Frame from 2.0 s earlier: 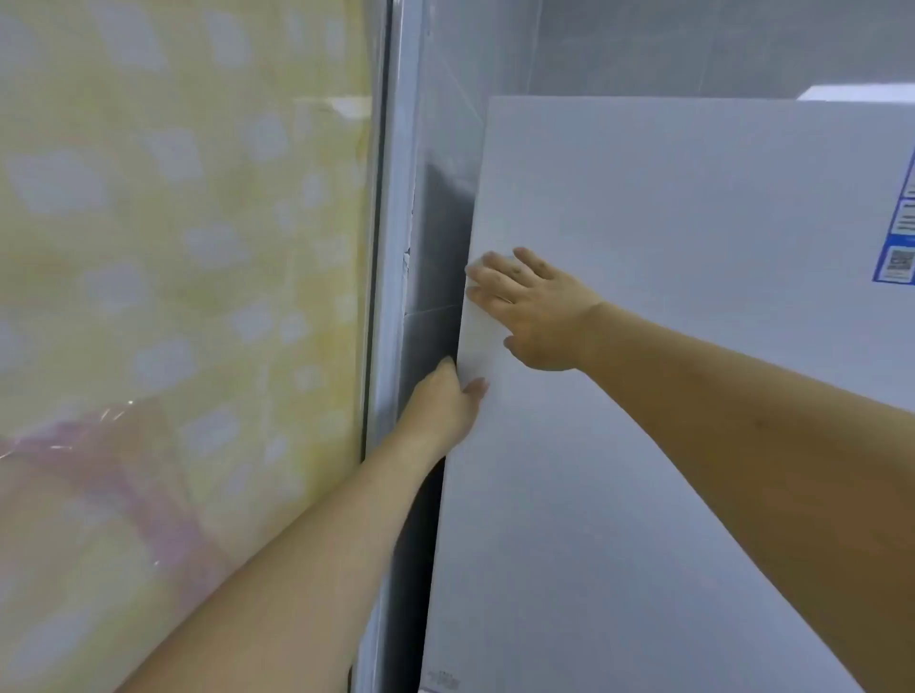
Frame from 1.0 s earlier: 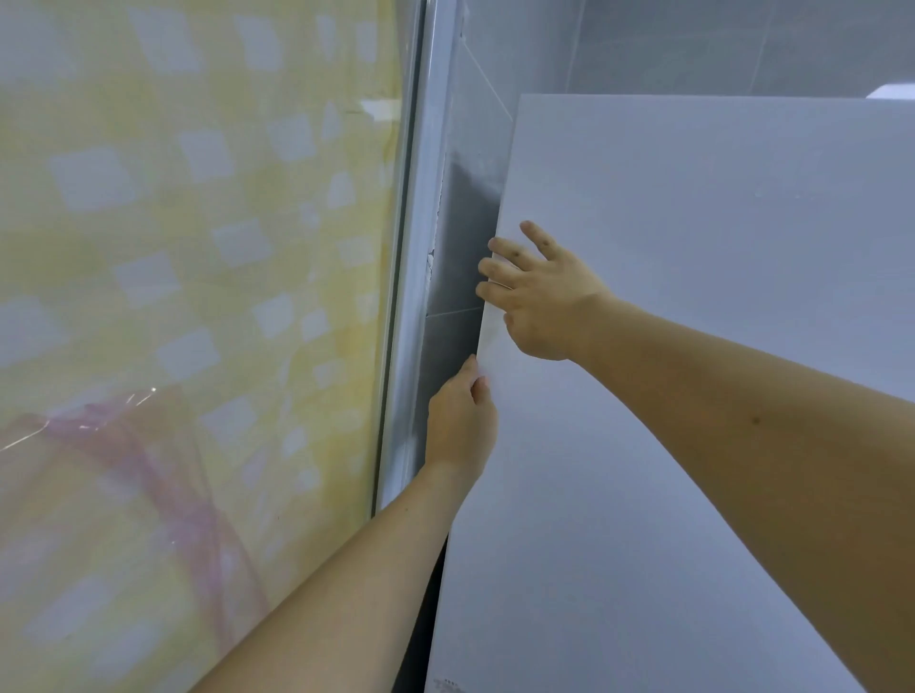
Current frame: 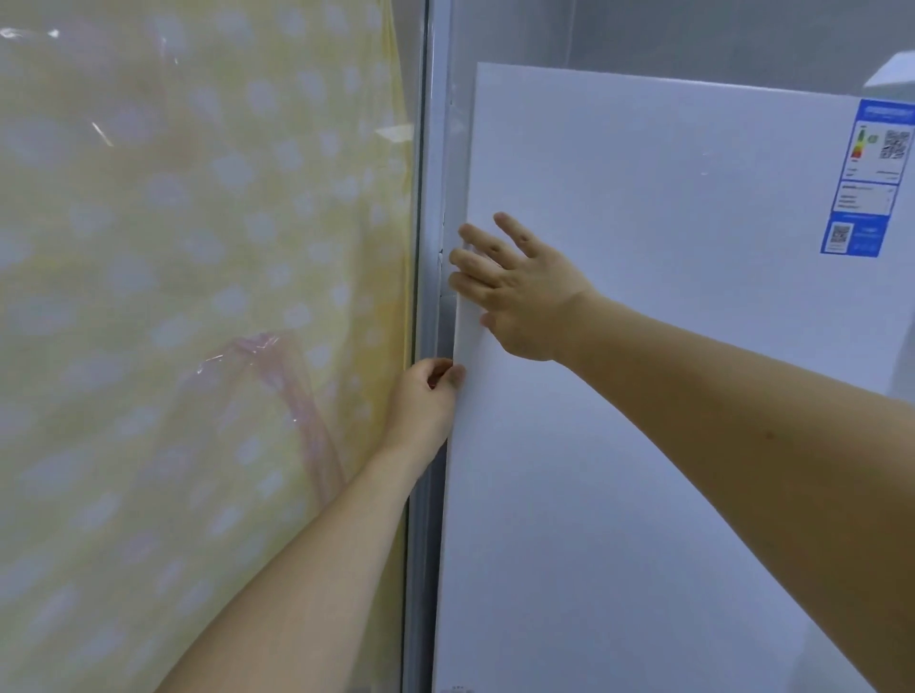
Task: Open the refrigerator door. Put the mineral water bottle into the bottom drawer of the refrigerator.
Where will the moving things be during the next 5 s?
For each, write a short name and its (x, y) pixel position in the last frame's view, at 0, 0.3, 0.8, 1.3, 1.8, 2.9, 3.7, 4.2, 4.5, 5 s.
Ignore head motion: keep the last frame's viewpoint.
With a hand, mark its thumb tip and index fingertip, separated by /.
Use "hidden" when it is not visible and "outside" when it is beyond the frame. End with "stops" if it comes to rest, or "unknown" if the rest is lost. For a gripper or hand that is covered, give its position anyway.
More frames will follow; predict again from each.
white refrigerator door: (665, 393) (667, 403) (726, 436) (818, 485) outside outside outside outside stops
left hand: (457, 361)/(464, 366) (462, 378)/(464, 377) (562, 469)/(567, 473) (891, 647)/(830, 640) unknown
right hand: (474, 306)/(445, 259) (488, 317)/(450, 263) (636, 376)/(567, 272) outside unknown

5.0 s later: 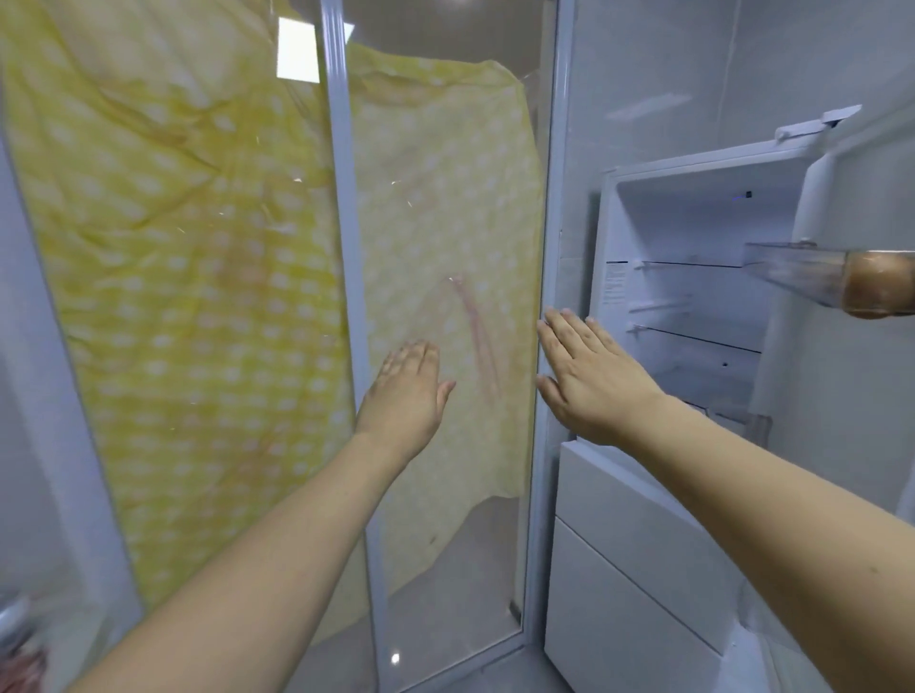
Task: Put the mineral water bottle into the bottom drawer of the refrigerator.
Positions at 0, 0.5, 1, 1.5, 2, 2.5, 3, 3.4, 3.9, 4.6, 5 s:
left hand: (448, 378)/(428, 341) (332, 376)/(312, 345) (204, 406)/(171, 382) outside outside outside outside outside outside outside outside
right hand: (537, 367)/(542, 314) (417, 380)/(427, 342) (295, 403)/(300, 367) (12, 506)/(6, 455) outside outside outside outside outside outside outside

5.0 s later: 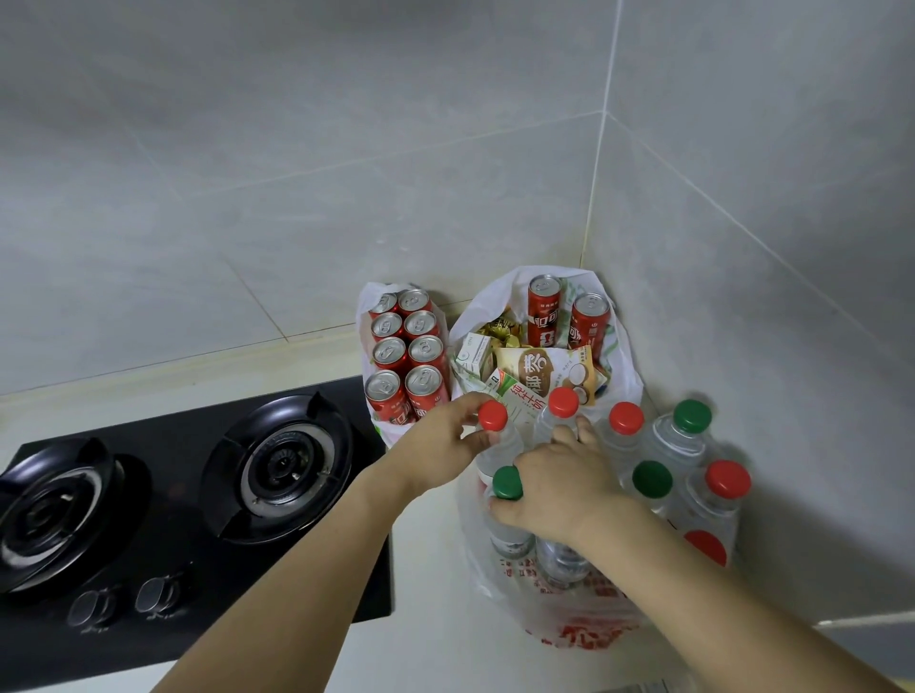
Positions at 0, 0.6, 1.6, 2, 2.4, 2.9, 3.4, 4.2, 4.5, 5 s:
red-capped water bottle: (495, 451) (448, 420) (83, 454) outside outside hidden hidden hidden hidden hidden
green-capped water bottle: (509, 519) (505, 467) (340, 386) (257, 396) (130, 463) outside hidden hidden hidden hidden
left hand: (498, 431)/(501, 407) (444, 373)/(441, 348) (17, 274)/(27, 272) outside outside unknown
right hand: (486, 491)/(530, 484) (476, 436)/(531, 437) (355, 224)/(365, 263) (202, 238)/(213, 257) outside/(19, 344) outside unknown

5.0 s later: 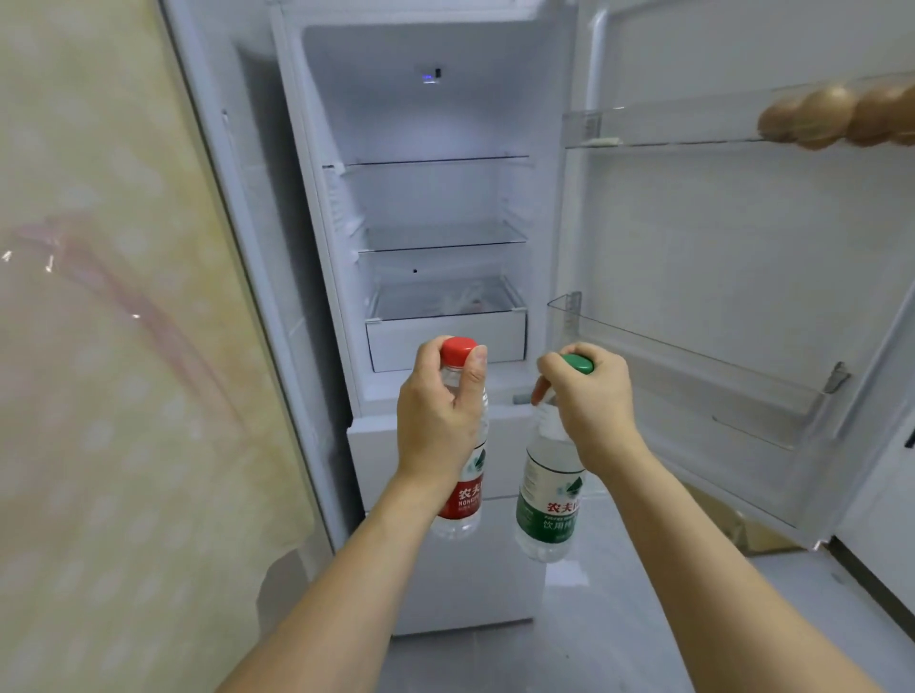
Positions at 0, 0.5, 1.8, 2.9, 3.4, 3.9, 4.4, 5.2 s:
red-capped water bottle: (463, 449) (448, 384) (409, 286) (401, 262) (399, 262) (396, 262) (391, 277) (386, 278)
green-capped water bottle: (553, 469) (517, 388) (453, 284) (435, 263) (429, 261) (424, 264) (418, 276) (410, 276)
left hand: (479, 349)/(468, 353) (453, 304)/(447, 308) (407, 240)/(402, 245) (401, 234)/(391, 234) (398, 239)/(387, 236) (406, 260)/(395, 253) (399, 292)/(382, 276) (390, 300)/(378, 282)
right hand: (542, 368)/(544, 380) (507, 315)/(508, 326) (450, 241)/(452, 249) (444, 232)/(443, 241) (439, 246)/(442, 246) (429, 264)/(437, 265) (418, 291)/(423, 283) (411, 289)/(416, 279)

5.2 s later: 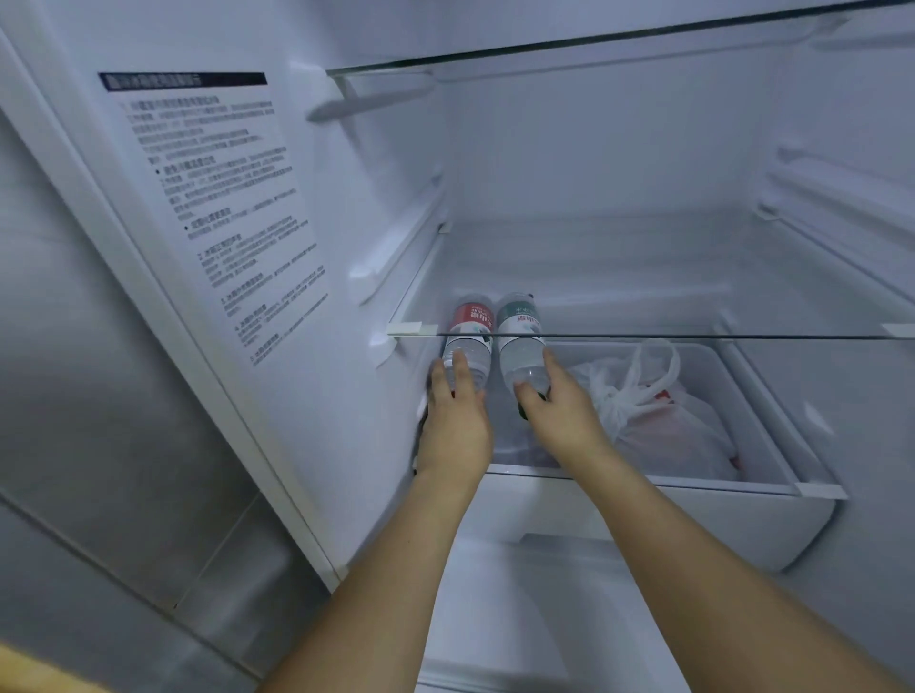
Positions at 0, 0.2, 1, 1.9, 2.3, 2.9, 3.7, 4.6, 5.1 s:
left hand: (472, 397)/(451, 353) (471, 392)/(456, 356) (474, 373)/(448, 344) (475, 423)/(435, 378) (463, 493)/(417, 431) (349, 642)/(297, 547) outside unknown
right hand: (521, 379)/(532, 348) (519, 364)/(520, 342) (522, 361)/(513, 346) (527, 404)/(556, 359) (537, 474)/(569, 403) (454, 614)/(476, 496) outside unknown

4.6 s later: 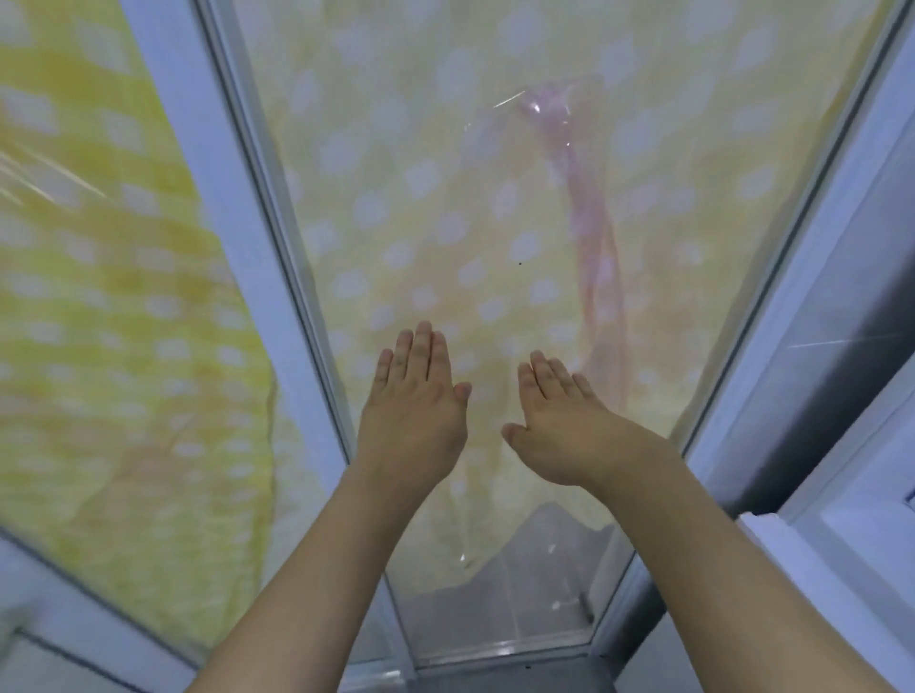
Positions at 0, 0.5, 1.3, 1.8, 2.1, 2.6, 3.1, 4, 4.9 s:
left hand: (460, 373)/(432, 321) (275, 418)/(224, 369) unknown
right hand: (502, 415)/(522, 358) (333, 440)/(339, 371) outside outside outside outside outside outside outside

